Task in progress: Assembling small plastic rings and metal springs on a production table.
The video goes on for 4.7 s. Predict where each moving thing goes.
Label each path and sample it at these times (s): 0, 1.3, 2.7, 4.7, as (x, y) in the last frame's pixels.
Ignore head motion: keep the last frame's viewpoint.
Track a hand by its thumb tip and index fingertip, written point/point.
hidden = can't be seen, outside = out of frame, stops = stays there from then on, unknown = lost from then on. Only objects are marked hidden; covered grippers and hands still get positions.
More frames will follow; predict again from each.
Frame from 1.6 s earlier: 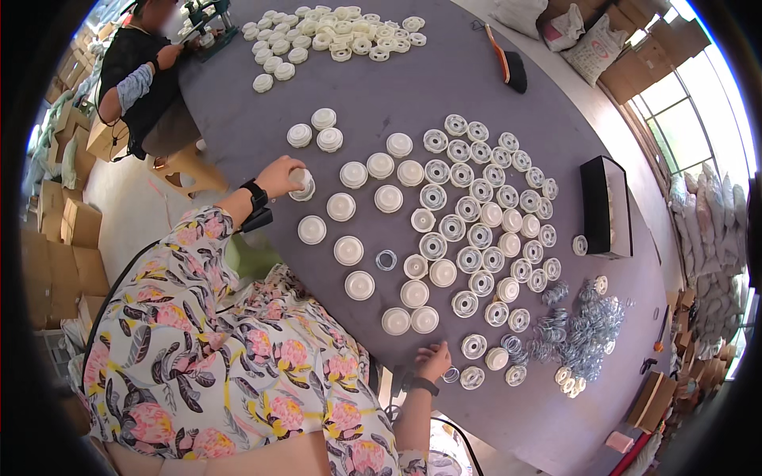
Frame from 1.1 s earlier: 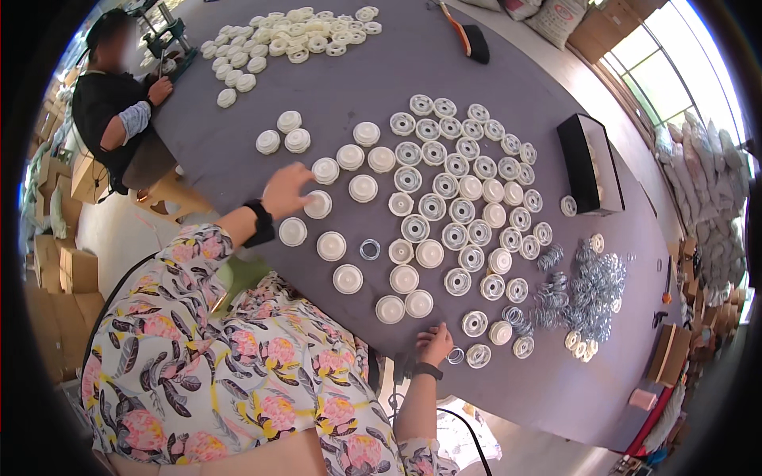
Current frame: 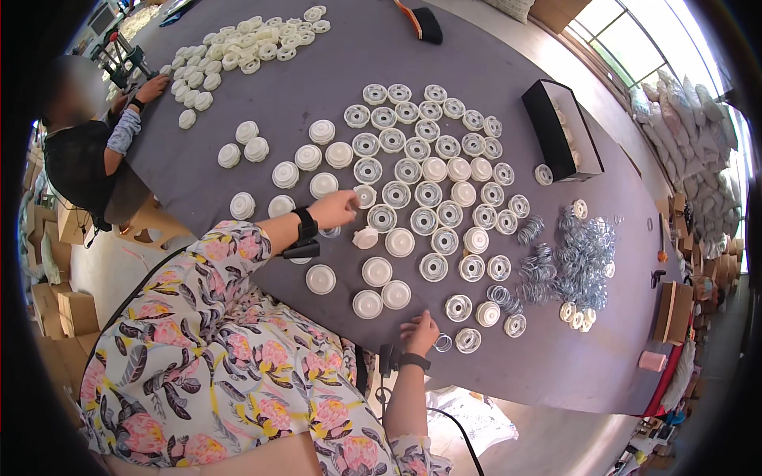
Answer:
white plastic cap: (363, 196) (363, 196) (368, 172) (376, 165)
left hand: (357, 218)/(359, 209) (348, 219)/(350, 201) (366, 182)/(367, 159) (369, 327)/(374, 320)
right hand: (428, 310)/(416, 317) (428, 309)/(414, 316) (428, 311)/(416, 319) (511, 275)/(498, 270)

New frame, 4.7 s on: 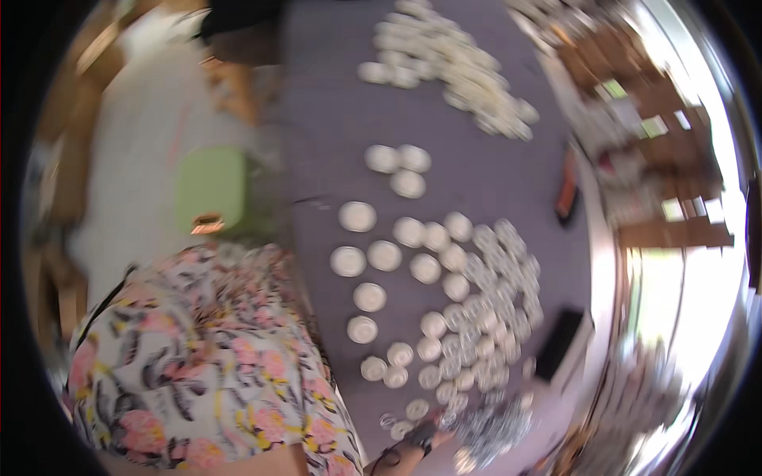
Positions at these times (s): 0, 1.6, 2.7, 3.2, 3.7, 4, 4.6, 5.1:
white woven sack: hidden (234, 267) (228, 295) (242, 292) (243, 294) (243, 295) (248, 293) (227, 288)
left hand: (314, 364)/(323, 363) (233, 292)/(230, 288) (227, 348)/(228, 342) (222, 329)/(240, 331) (230, 330)/(247, 327) (232, 331)/(248, 327) (183, 311)/(176, 302) (265, 321)/(266, 315)
right hand: (457, 415)/(450, 404) (304, 361)/(307, 354) (269, 326)/(270, 328) (265, 322)/(263, 324) (268, 328)/(264, 328) (270, 330)/(265, 331) (285, 324)/(287, 326) (227, 313)/(228, 304)

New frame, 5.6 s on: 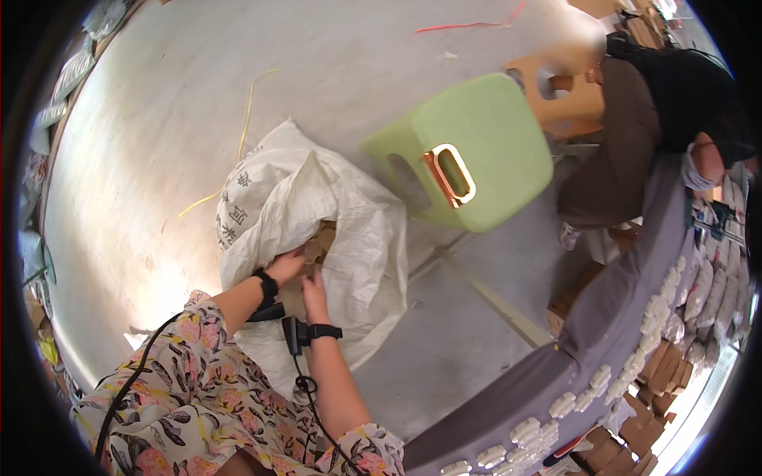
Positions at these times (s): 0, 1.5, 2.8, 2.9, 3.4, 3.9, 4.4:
handful of white plastic caps: hidden (310, 265) (321, 272) (316, 273) outside outside outside
left hand: (307, 257)/(309, 245) (299, 280)/(298, 248) (297, 294)/(312, 257) (301, 299)/(325, 263) outside (484, 464)/(499, 460) (514, 437)/(521, 439)
right hand: (304, 274)/(314, 265) (334, 250)/(325, 256) (330, 263)/(317, 256) (343, 270)/(331, 259) outside outside (354, 469)/(342, 462)

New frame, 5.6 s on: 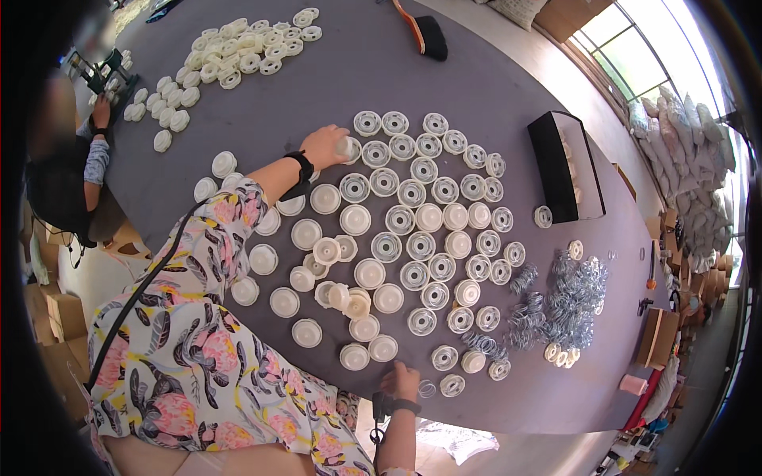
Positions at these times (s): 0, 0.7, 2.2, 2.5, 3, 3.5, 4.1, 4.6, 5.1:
white plastic cap: (346, 149) (347, 174) stops
white plastic cap: (326, 251) (326, 251) (371, 166) (373, 170) stops
white plastic cap: (344, 248) (344, 248) (344, 248) (344, 248) (355, 253) (355, 199) stops
white plastic cap: (302, 278) (302, 278) (302, 278) (302, 278) (302, 278) (302, 278) (302, 278) (326, 274) (381, 196)
left hand: (346, 159)/(346, 134) (341, 196)/(348, 181) (370, 167)/(367, 151) (366, 184)/(372, 166) (350, 265)/(356, 253) (347, 188)/(349, 183) (341, 214)/(352, 204) (321, 302)/(332, 281) (377, 205)/(384, 188)
right hand: (396, 361)/(387, 376) (401, 360)/(392, 376) (408, 367)/(402, 382) stops

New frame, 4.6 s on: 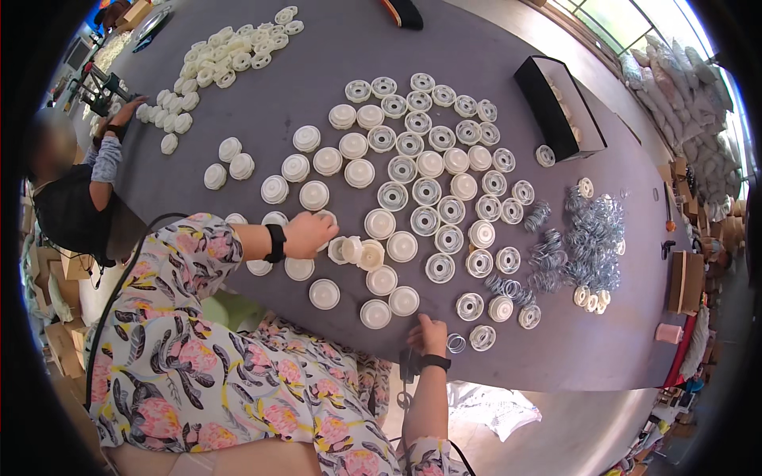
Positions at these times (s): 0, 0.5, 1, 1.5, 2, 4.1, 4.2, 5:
white plastic cap: (324, 223) (380, 138) stops
white plastic cap: (322, 222) (322, 222) (322, 222) (363, 184) (411, 141) stops
white plastic cap: (352, 250) (352, 250) (352, 250) (352, 250) (352, 250) (359, 221) (363, 214) (402, 169)
left hand: (319, 254)/(331, 231) (376, 149)/(383, 131) (359, 177)/(364, 161) (362, 203)/(370, 180) (407, 151)/(406, 130) (359, 240)/(366, 211) (365, 230)/(371, 200) (375, 184)/(398, 172)

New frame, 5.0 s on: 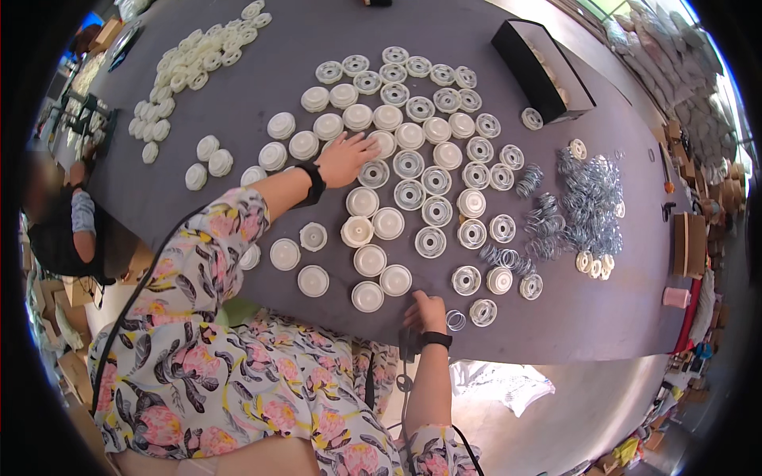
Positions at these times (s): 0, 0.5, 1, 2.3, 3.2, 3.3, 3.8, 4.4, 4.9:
white plastic cap: (313, 236) (327, 222) (376, 171) (372, 170) (386, 192) (397, 178) (428, 157) (413, 158) (411, 160)
left hand: (356, 164)/(378, 149) (327, 240)/(332, 208) (381, 180)/(381, 157) (369, 177)/(377, 156) (381, 199)/(382, 191) (392, 180)/(391, 175) (419, 163)/(424, 149) (406, 147)/(405, 149) (401, 166)/(410, 151)

